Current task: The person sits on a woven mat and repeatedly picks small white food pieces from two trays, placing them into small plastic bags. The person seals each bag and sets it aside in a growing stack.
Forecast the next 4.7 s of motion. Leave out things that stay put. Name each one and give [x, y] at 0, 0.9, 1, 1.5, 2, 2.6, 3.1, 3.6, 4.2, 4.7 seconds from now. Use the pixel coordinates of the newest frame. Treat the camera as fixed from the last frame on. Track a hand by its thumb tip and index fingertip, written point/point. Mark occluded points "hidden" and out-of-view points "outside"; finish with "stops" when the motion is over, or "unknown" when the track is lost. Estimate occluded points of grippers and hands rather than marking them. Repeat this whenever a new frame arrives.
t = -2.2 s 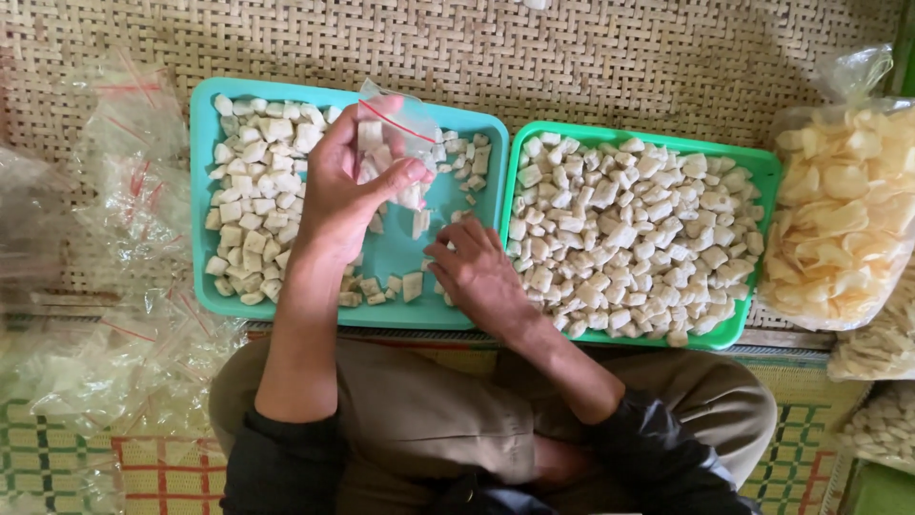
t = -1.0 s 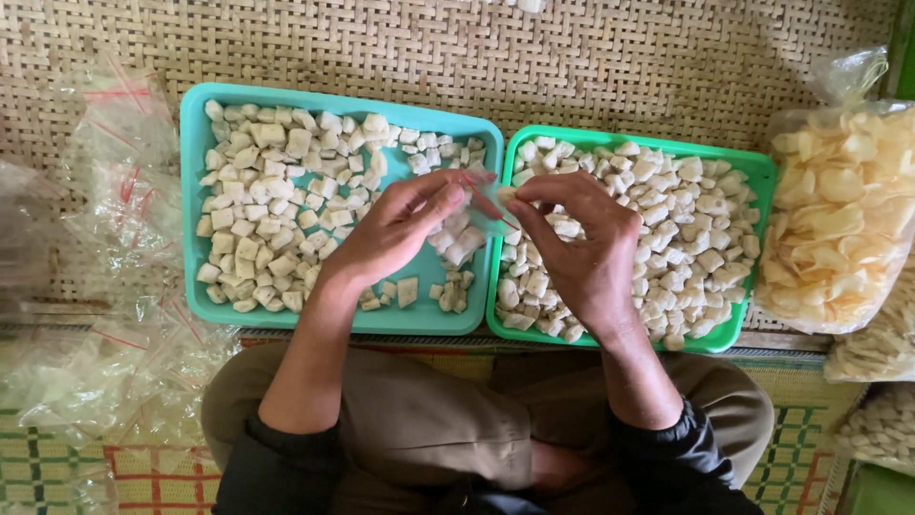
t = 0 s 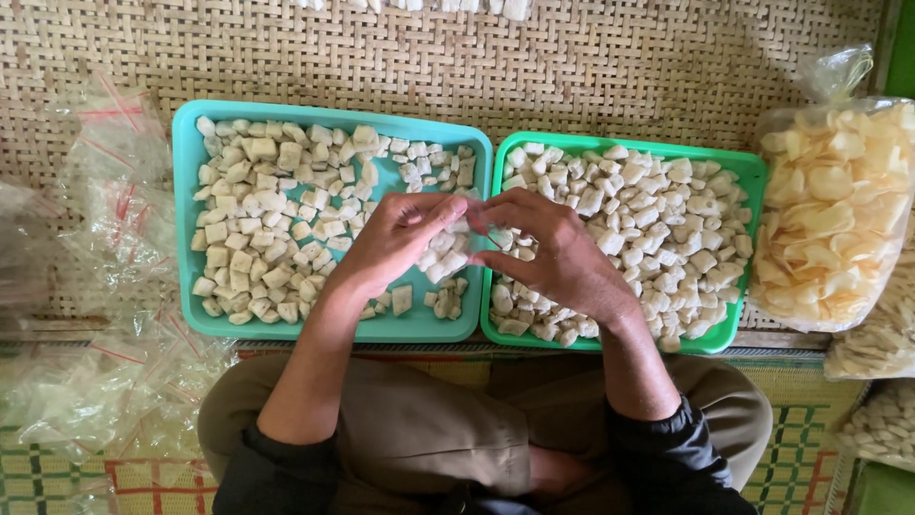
small zip bag of white food pieces: [448, 246] [387, 177] [387, 176] [377, 167] [384, 171] [448, 223] [468, 250] [477, 259] [474, 252] [460, 220]
left hand: [466, 209]/[485, 211] [334, 132]/[396, 121] [340, 135]/[392, 118] [330, 131]/[363, 100] [342, 136]/[371, 103] [435, 178]/[481, 165] [473, 209]/[503, 211] [500, 257]/[515, 218] [496, 230]/[506, 220] [460, 175]/[479, 178]
right hand: [476, 258]/[466, 229] [446, 236]/[442, 219] [429, 260]/[424, 253] [395, 255]/[387, 244] [383, 224]/[364, 220] [523, 212]/[532, 201] [510, 236]/[490, 233] [508, 260]/[500, 228] [506, 234]/[516, 223] [531, 203]/[529, 199]

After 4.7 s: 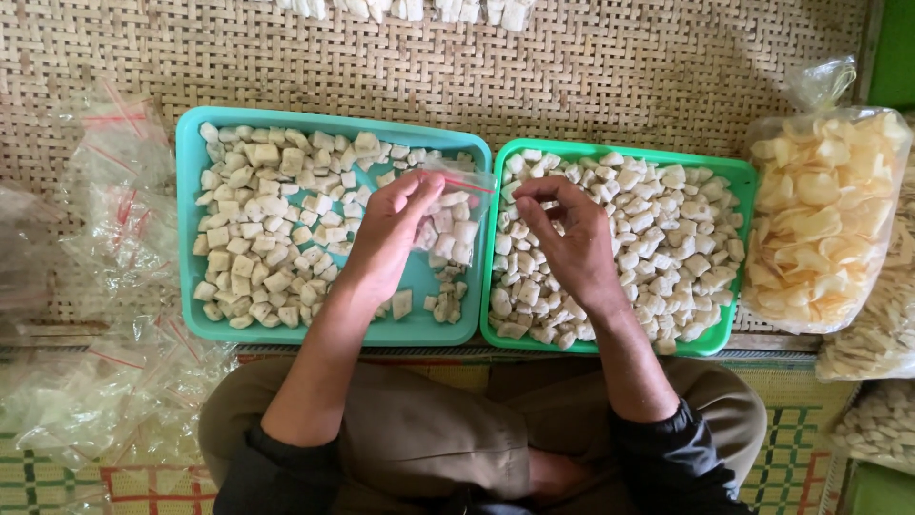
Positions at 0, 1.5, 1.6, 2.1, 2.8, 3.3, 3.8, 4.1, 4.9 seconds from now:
small zip bag of white food pieces: [452, 217] [478, 212] [475, 211] [468, 224] [467, 227] [474, 239] stops
left hand: [451, 174]/[470, 177] [468, 203]/[471, 199] [466, 201]/[471, 194] [461, 209]/[471, 206] [473, 222]/[481, 210] [475, 226]/[473, 216] [479, 222]/[479, 216] [460, 212]/[467, 211] [462, 202]/[464, 206]
right hand: [522, 202]/[520, 198] [472, 214]/[472, 200] [469, 218]/[471, 194] [485, 212]/[483, 207] [482, 218]/[482, 210] [488, 219]/[492, 215] [486, 219]/[488, 217] [494, 217]/[494, 214] [501, 210]/[499, 208]

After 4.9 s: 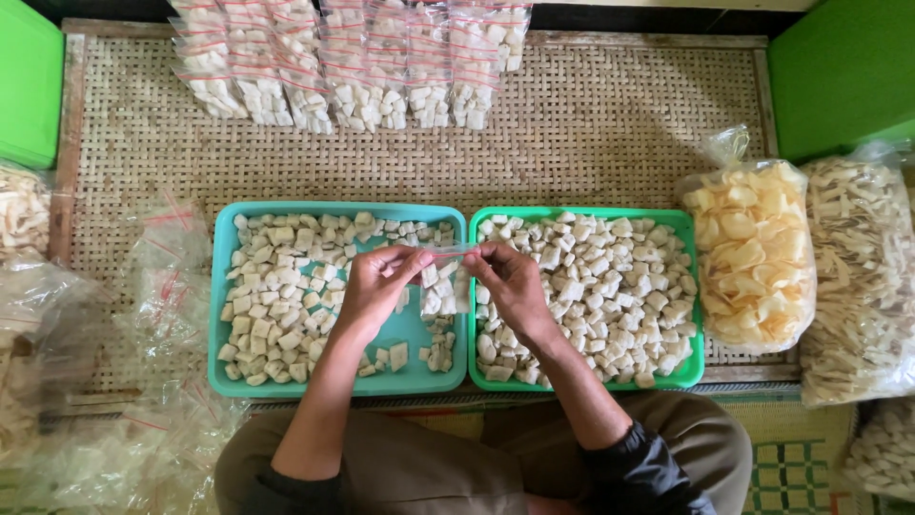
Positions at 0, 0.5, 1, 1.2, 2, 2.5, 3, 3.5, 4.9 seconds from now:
small zip bag of white food pieces: [445, 282] [447, 299] [451, 316] [450, 318] [541, 71] [522, 46] [524, 60] [523, 51] [514, 35]
left hand: [430, 254]/[435, 258] [438, 279]/[444, 275] [450, 293]/[455, 287] [446, 295]/[452, 287] [412, 245]/[416, 226] [416, 241]/[415, 221] [418, 247]/[415, 226] [424, 251]/[420, 229] [425, 278]/[418, 288]
right hand: [464, 258]/[464, 258] [464, 273]/[465, 271] [456, 292]/[456, 287] [452, 294]/[453, 289] [561, 71]/[555, 70] [522, 54]/[537, 26] [515, 78]/[544, 51] [516, 71]/[538, 48] [428, 321]/[421, 315]

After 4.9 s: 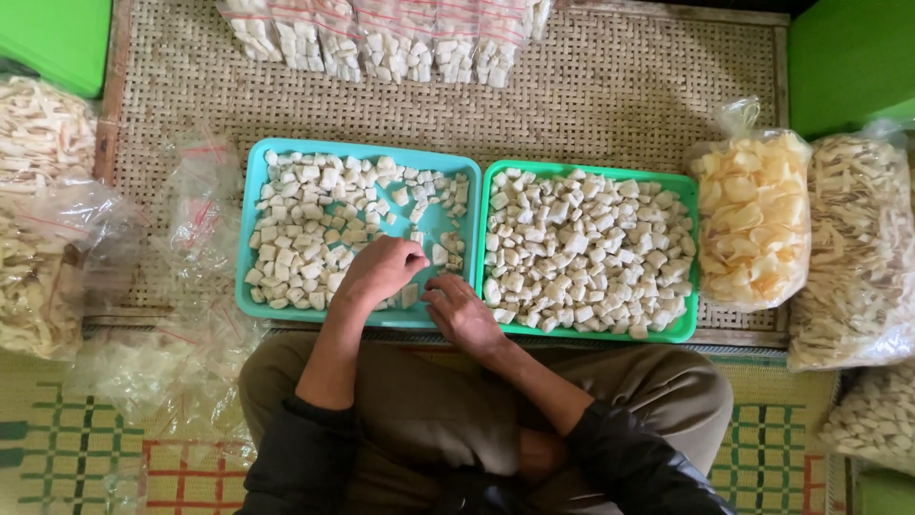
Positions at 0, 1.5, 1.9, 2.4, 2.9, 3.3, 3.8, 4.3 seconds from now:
small clear zip bag: hidden [171, 246] [160, 234] [380, 206] [454, 265] [456, 265] [464, 280] [456, 282]
left hand: [426, 261]/[418, 271] [186, 269]/[162, 258] [156, 250]/[151, 242] [364, 225]/[372, 216] [436, 271]/[443, 237] [431, 263]/[442, 251] [463, 267]/[456, 277] [465, 263]/[456, 274]
right hand: [426, 304]/[420, 298] [422, 308]/[418, 304] [422, 308]/[417, 304] [424, 283]/[427, 266] [486, 258]/[496, 234] [476, 263]/[492, 234] [441, 288]/[456, 269] [453, 273]/[452, 265]

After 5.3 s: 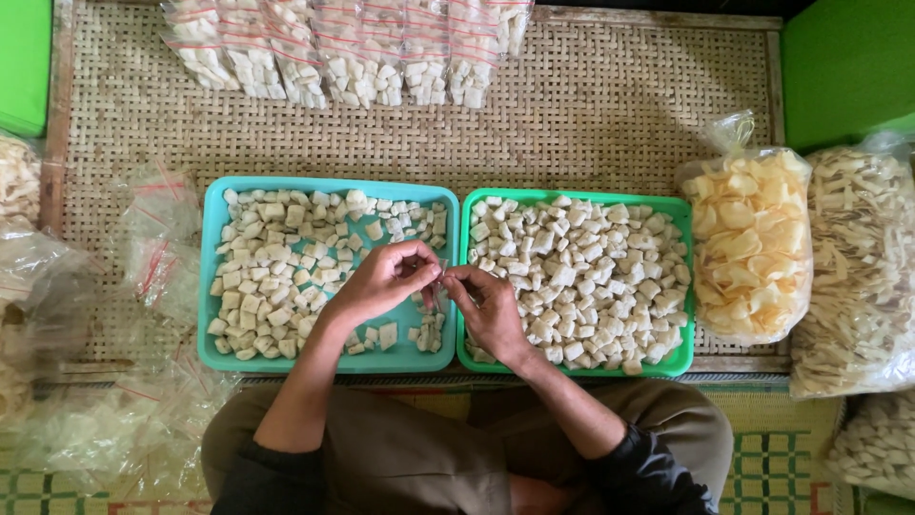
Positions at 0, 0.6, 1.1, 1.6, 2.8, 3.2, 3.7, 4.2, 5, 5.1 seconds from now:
small clear zip bag: [436, 290] [447, 284] [448, 266] [451, 276] [447, 271] [463, 298] [443, 273] [435, 280] [403, 252] [400, 250]
left hand: [440, 277]/[441, 279] [449, 278]/[448, 282] [447, 268]/[450, 248] [440, 259]/[446, 252] [447, 285]/[455, 266] [473, 330]/[463, 278] [447, 291]/[438, 261] [455, 299]/[447, 260] [422, 263]/[422, 232] [415, 260]/[420, 232]
right hand: [445, 281]/[441, 281] [451, 278]/[449, 279] [454, 277]/[454, 277] [445, 286]/[446, 278] [465, 282]/[472, 279] [472, 289]/[464, 275] [500, 252]/[473, 238] [296, 326]/[270, 303] [395, 328]/[382, 311] [405, 321]/[392, 308]

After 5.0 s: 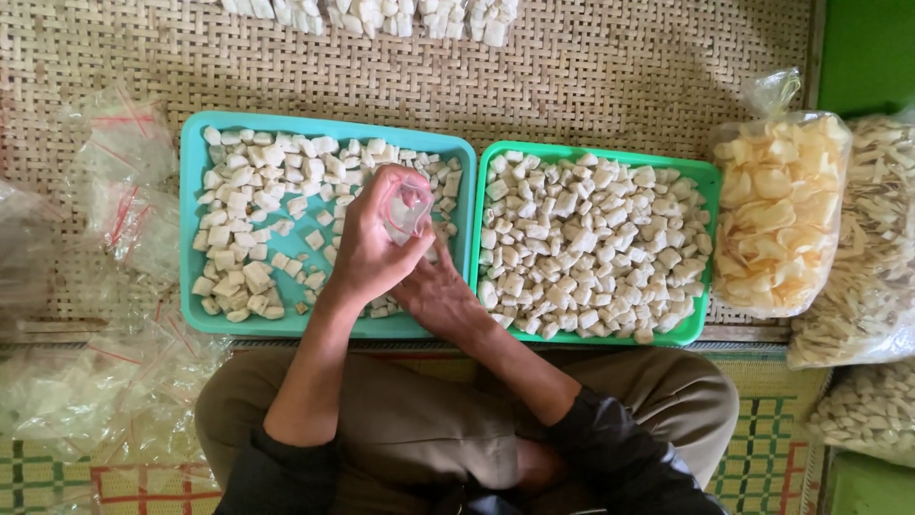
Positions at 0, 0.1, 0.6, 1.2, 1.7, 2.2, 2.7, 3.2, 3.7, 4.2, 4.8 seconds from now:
small clear zip bag: [406, 209] [401, 207] [390, 211] [396, 219] [428, 253] [434, 273] [443, 250] [454, 242] [446, 220] [441, 223] [451, 231]
white food piece: hidden hidden hidden hidden [475, 235] [457, 255] [442, 273] [438, 255] [434, 239] [420, 241] [430, 247]
left hand: [426, 223]/[428, 187] [418, 218]/[425, 187] [431, 209]/[417, 195] [435, 227]/[429, 195] [457, 291]/[473, 267] [462, 277]/[494, 262] [460, 246]/[472, 258] [448, 222]/[448, 246] [439, 208]/[449, 225] [430, 206]/[442, 218] [442, 213]/[447, 229]
right hand: [390, 291]/[375, 272] [402, 284]/[388, 270] [448, 286]/[439, 275] [428, 282]/[416, 280] [478, 251]/[484, 225] [451, 288]/[439, 265] [471, 255]/[461, 244] [459, 278]/[440, 246] [457, 256]/[445, 230] [447, 254]/[436, 240] [450, 268]/[436, 244]

